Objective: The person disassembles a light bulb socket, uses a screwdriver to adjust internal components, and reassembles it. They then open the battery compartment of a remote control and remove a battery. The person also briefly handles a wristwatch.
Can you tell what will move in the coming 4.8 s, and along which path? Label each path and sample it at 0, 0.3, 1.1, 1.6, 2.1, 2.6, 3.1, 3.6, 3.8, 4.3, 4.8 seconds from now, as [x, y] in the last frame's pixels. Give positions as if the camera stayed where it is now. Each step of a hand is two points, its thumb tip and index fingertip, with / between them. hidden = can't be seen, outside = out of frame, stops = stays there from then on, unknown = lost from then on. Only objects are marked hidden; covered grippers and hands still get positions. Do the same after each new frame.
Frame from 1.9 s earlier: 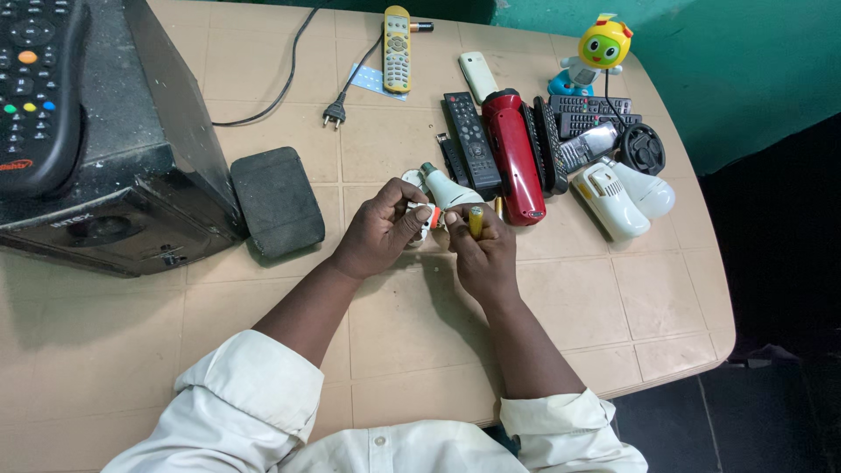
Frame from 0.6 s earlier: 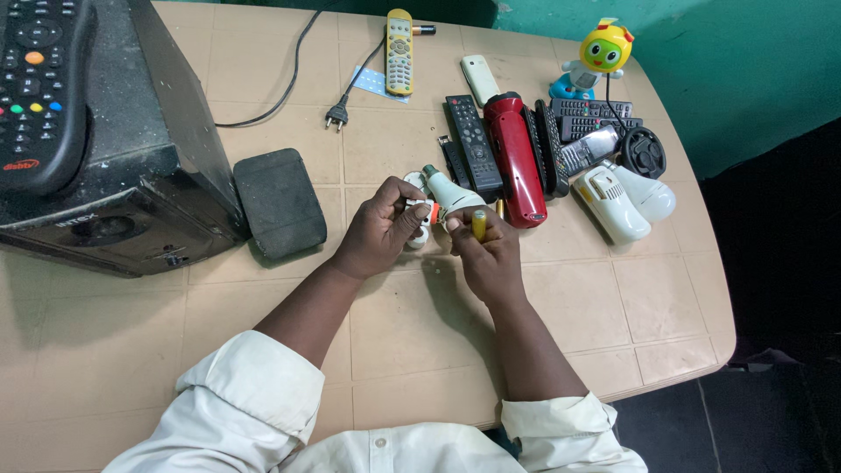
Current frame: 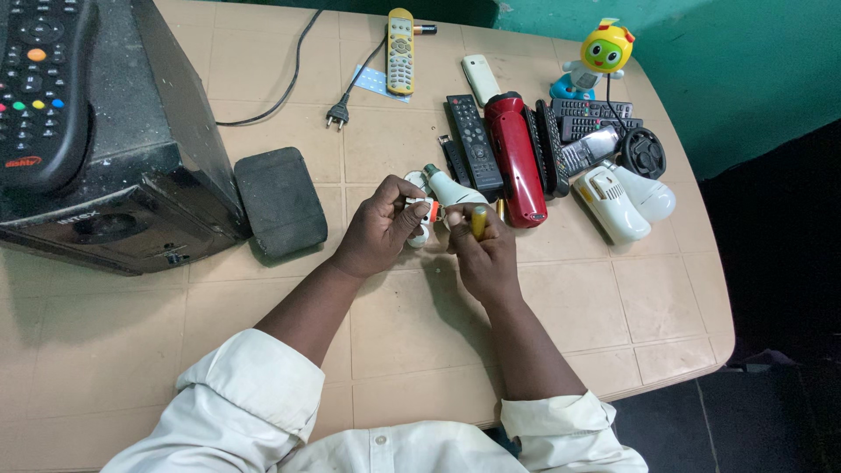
white bulb socket adapter with orange ring: [424, 210] [424, 209] [424, 208] [423, 208] [423, 207] [424, 209] [392, 185] [406, 193] [408, 199] [411, 201] [417, 200]
white socket cap: [418, 236] [418, 236] [418, 236] [418, 236] [418, 236] [418, 236] [414, 236] [434, 213] [439, 207] stops
yellow screwdriver: [478, 222] [472, 223] [471, 224] [471, 225] [469, 224] [468, 225] [424, 244] [451, 225] [458, 223] [460, 221] [464, 218]
left hand: [425, 207]/[421, 200] [423, 205]/[420, 198] [425, 206]/[421, 199] [425, 205]/[419, 199] [423, 206]/[419, 198] [424, 208]/[420, 200] [391, 178]/[391, 179] [394, 179]/[402, 188] [399, 183]/[406, 192] [403, 185]/[408, 194] [416, 210]/[422, 189]
right hand: [455, 215]/[449, 218] [446, 215]/[444, 232] [446, 219]/[444, 220] [446, 220]/[444, 224] [444, 220]/[441, 227] [442, 220]/[439, 225] [413, 252]/[422, 214] [430, 226]/[437, 201] [435, 224]/[445, 198] stops

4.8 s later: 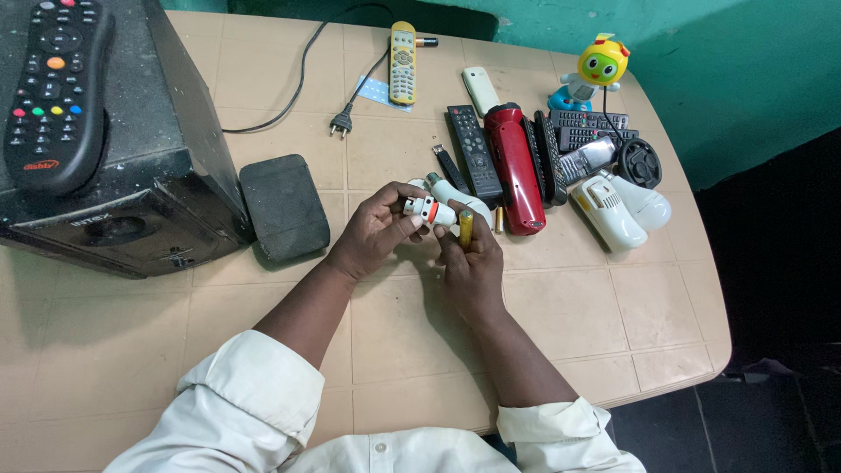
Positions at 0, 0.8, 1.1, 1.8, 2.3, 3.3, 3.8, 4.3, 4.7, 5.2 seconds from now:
white bulb socket adapter with orange ring: [419, 209] [419, 212] [419, 214] [418, 215] [423, 221] stops
yellow screwdriver: [465, 227] [465, 226] [465, 227] [466, 226] [471, 229] [469, 226] [473, 226] [484, 225] [477, 226] [475, 227]
right hand: [438, 230]/[448, 201] [437, 231]/[444, 208] [438, 234]/[445, 206] [440, 227]/[445, 210] [450, 223]/[445, 236] [443, 228]/[446, 219] [459, 224]/[458, 215] [467, 214]/[465, 228] [458, 216]/[455, 222] [453, 220]/[450, 228]

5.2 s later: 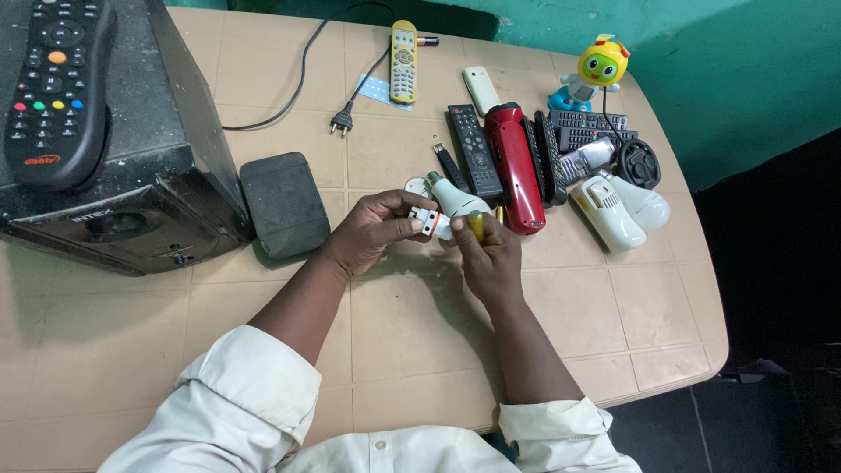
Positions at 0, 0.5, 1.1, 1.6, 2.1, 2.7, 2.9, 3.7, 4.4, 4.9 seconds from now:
yellow screwdriver: [476, 226] [472, 226] [473, 223] [463, 228] [462, 226] [462, 227] [457, 230] [461, 223] [465, 219] [510, 247]
right hand: [453, 219]/[451, 227] [452, 221]/[449, 227] [442, 237]/[454, 214] [439, 237]/[448, 223] [439, 224]/[446, 234] [449, 224]/[454, 217] [439, 231]/[451, 222] [439, 229]/[452, 215] [448, 221]/[439, 209] [498, 239]/[482, 236]

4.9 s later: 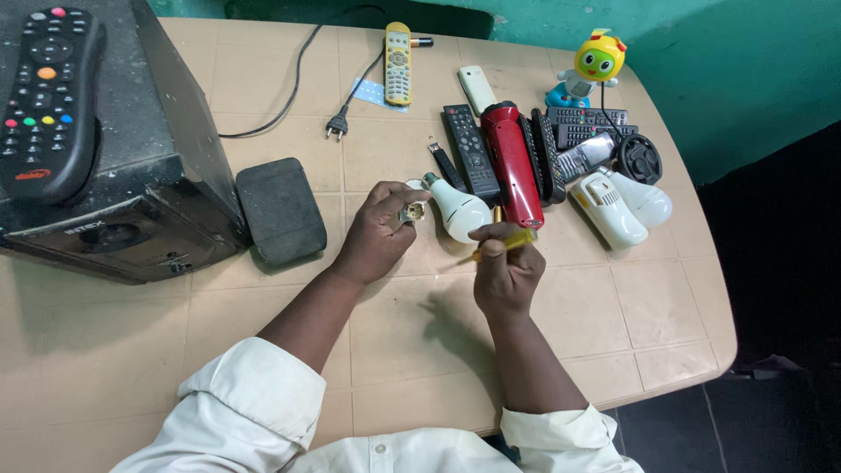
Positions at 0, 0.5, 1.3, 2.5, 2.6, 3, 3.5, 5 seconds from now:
white bulb socket adapter with orange ring: [413, 212] [412, 216] [413, 215] [417, 218] [416, 218] [417, 217] [417, 217] [379, 176]
yellow screwdriver: [506, 244] [472, 242] [470, 240] [428, 245] [428, 245] [427, 246] [426, 246] [462, 229]
left hand: [407, 227]/[430, 196] [406, 231]/[430, 205] [407, 229]/[431, 205] [414, 233]/[433, 205] [417, 233]/[435, 204] [414, 232]/[435, 203] [414, 231]/[435, 203] [385, 183]/[374, 161]
right hand: [494, 237]/[478, 234] [448, 230]/[453, 227] [445, 228]/[449, 224] [425, 251]/[425, 222] [425, 252]/[425, 221] [423, 252]/[427, 219] [424, 256]/[427, 218] [435, 235]/[481, 185]

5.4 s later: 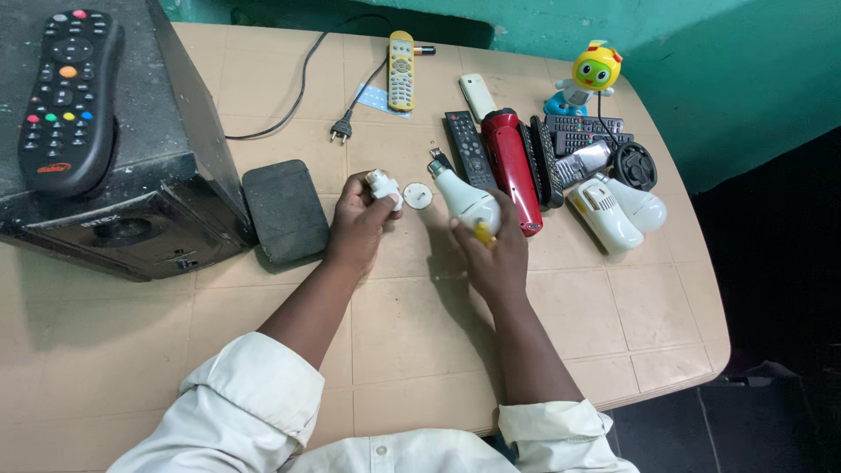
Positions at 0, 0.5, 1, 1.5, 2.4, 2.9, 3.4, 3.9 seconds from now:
white bulb socket adapter with orange ring: [381, 184] [388, 194] [395, 198] [396, 199] [396, 208] [396, 212] [392, 192] [391, 192]
white socket cap: [393, 198] hidden hidden hidden hidden hidden [376, 187] [374, 187]
yellow screwdriver: [484, 234] [523, 224] [522, 223] [513, 214] [499, 235] [497, 243] [492, 231] [478, 240]
white LED bulb: [468, 201] [472, 209] [461, 214] [459, 218] [455, 219] [457, 221] [460, 209] [457, 211]
left hand: [395, 198]/[386, 175] [384, 210]/[398, 171] [387, 212]/[407, 180] [387, 212]/[406, 183] [391, 219]/[407, 196] [392, 223]/[410, 197] [386, 181]/[388, 168] [381, 184]/[383, 173]
right hand: [455, 226]/[491, 194] [493, 213]/[489, 197] [501, 199]/[477, 210] [500, 195]/[469, 217] [460, 231]/[472, 203] [453, 244]/[475, 198] [457, 237]/[481, 186] [449, 242]/[475, 189]

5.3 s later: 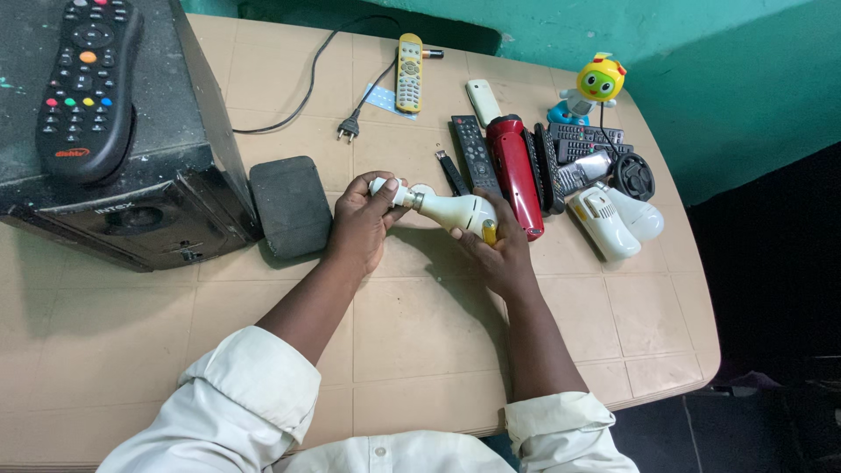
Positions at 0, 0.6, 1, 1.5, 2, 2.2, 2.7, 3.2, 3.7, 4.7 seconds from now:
white bulb socket adapter with orange ring: [394, 192] [391, 173] [348, 152] [340, 127] [339, 134] [339, 137] [339, 144] [298, 117] [315, 107] [329, 110]
white socket cap: [378, 187] [379, 166] [342, 142] [340, 122] [339, 127] [339, 130] [338, 136] [301, 110] [324, 103] [338, 104]
yellow screwdriver: [489, 233] [491, 225] [425, 242] [415, 243] [510, 214] [570, 213] [533, 216] stops
white LED bulb: [457, 213] [445, 217] [386, 222] [364, 218] [357, 220] [363, 229] [345, 170] [320, 145] [296, 121] [277, 136]
left hand: [390, 183]/[391, 179] [393, 177]/[392, 168] [380, 188]/[340, 163] [358, 168]/[352, 125] [350, 161]/[344, 138] [372, 164]/[353, 137] [374, 218]/[377, 184] [314, 174]/[310, 130] [295, 144]/[294, 116] [327, 176]/[307, 147]
right hand: [453, 232]/[476, 192] [462, 214]/[457, 214] [397, 255]/[399, 235] [396, 254]/[404, 246] [492, 211]/[497, 203] [549, 206]/[560, 211] [514, 215]/[548, 207] [511, 216]/[542, 211] stops

